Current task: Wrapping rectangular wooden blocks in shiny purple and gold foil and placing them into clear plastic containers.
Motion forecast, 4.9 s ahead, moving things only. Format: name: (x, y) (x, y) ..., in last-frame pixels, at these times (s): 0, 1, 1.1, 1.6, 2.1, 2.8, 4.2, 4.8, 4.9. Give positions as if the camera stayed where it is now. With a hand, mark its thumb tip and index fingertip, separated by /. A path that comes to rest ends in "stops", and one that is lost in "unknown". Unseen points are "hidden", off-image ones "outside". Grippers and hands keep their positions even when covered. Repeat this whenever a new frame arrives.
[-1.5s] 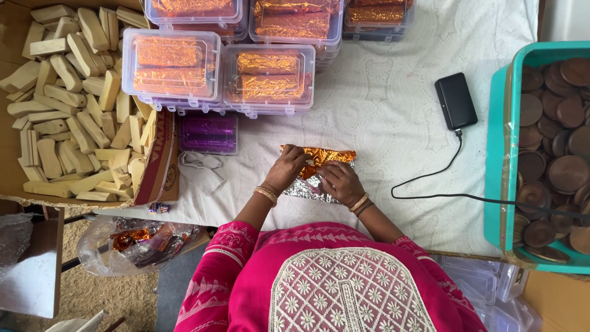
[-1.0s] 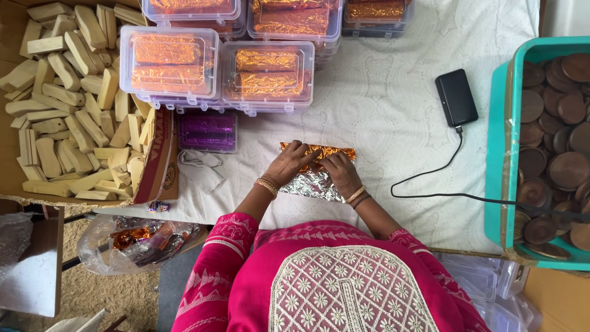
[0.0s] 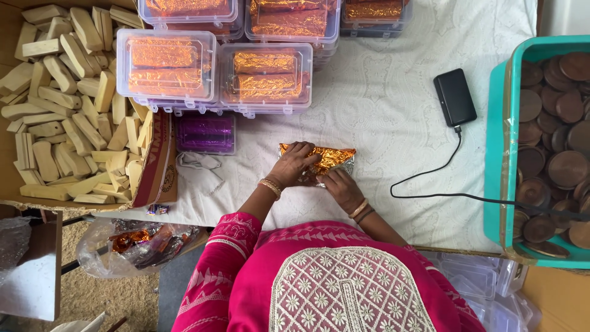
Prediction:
left hand: (311, 174)/(318, 158) (310, 177)/(310, 159) (310, 183)/(308, 160) (305, 149)/(305, 146) (303, 144)/(302, 140) (317, 164)/(323, 148) (318, 168)/(313, 145) (311, 167)/(314, 147) (311, 167)/(314, 147)
right hand: (323, 182)/(320, 175) (329, 157)/(326, 151) (328, 156)/(326, 151) (326, 149)/(326, 144) (325, 149)/(325, 143) (329, 149)/(328, 143) (333, 171)/(335, 147) (345, 160)/(337, 149) (345, 158)/(337, 150)

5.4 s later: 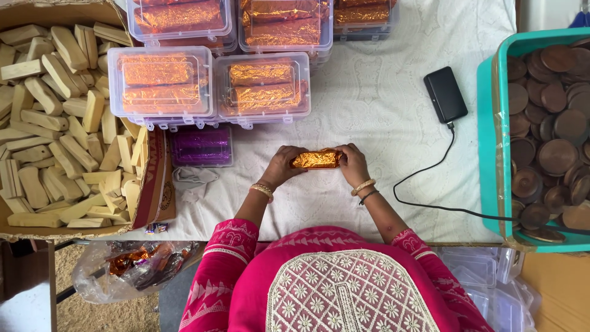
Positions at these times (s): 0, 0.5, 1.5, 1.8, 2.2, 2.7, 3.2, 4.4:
gold foil-wrapped block: (315, 160) (316, 159) (339, 130) (342, 131) (347, 122) (349, 121) (348, 126) (334, 119)
left hand: (306, 171)/(307, 151) (309, 170)/(306, 151) (327, 133)/(318, 121) (322, 129)/(319, 128) (327, 123)/(321, 123) (333, 125)/(326, 116) (333, 131)/(326, 122) (305, 181)/(300, 162)
right hand: (341, 158)/(336, 150) (324, 164)/(331, 142) (346, 142)/(354, 124) (348, 143)/(353, 123) (354, 136)/(361, 115) (356, 135)/(361, 113) (356, 138)/(360, 116) (337, 167)/(344, 146)

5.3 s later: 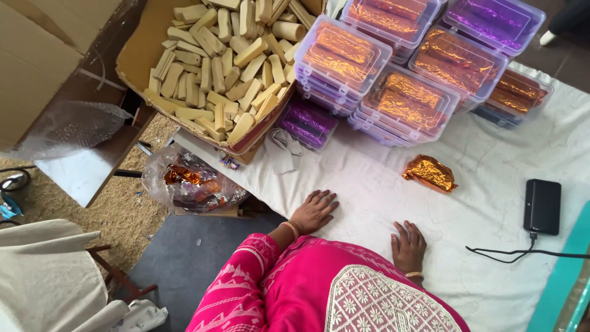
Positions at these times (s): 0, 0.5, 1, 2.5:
small white cloth with strings: (283, 150) (280, 150) (346, 222) (389, 246)
left hand: (331, 216)/(337, 201) (294, 169)/(293, 162) (313, 173)/(317, 167) (235, 143)/(230, 126)
right hand: (393, 235)/(396, 222) (385, 224)/(388, 215) (362, 224)/(358, 213) (398, 244)/(396, 238)

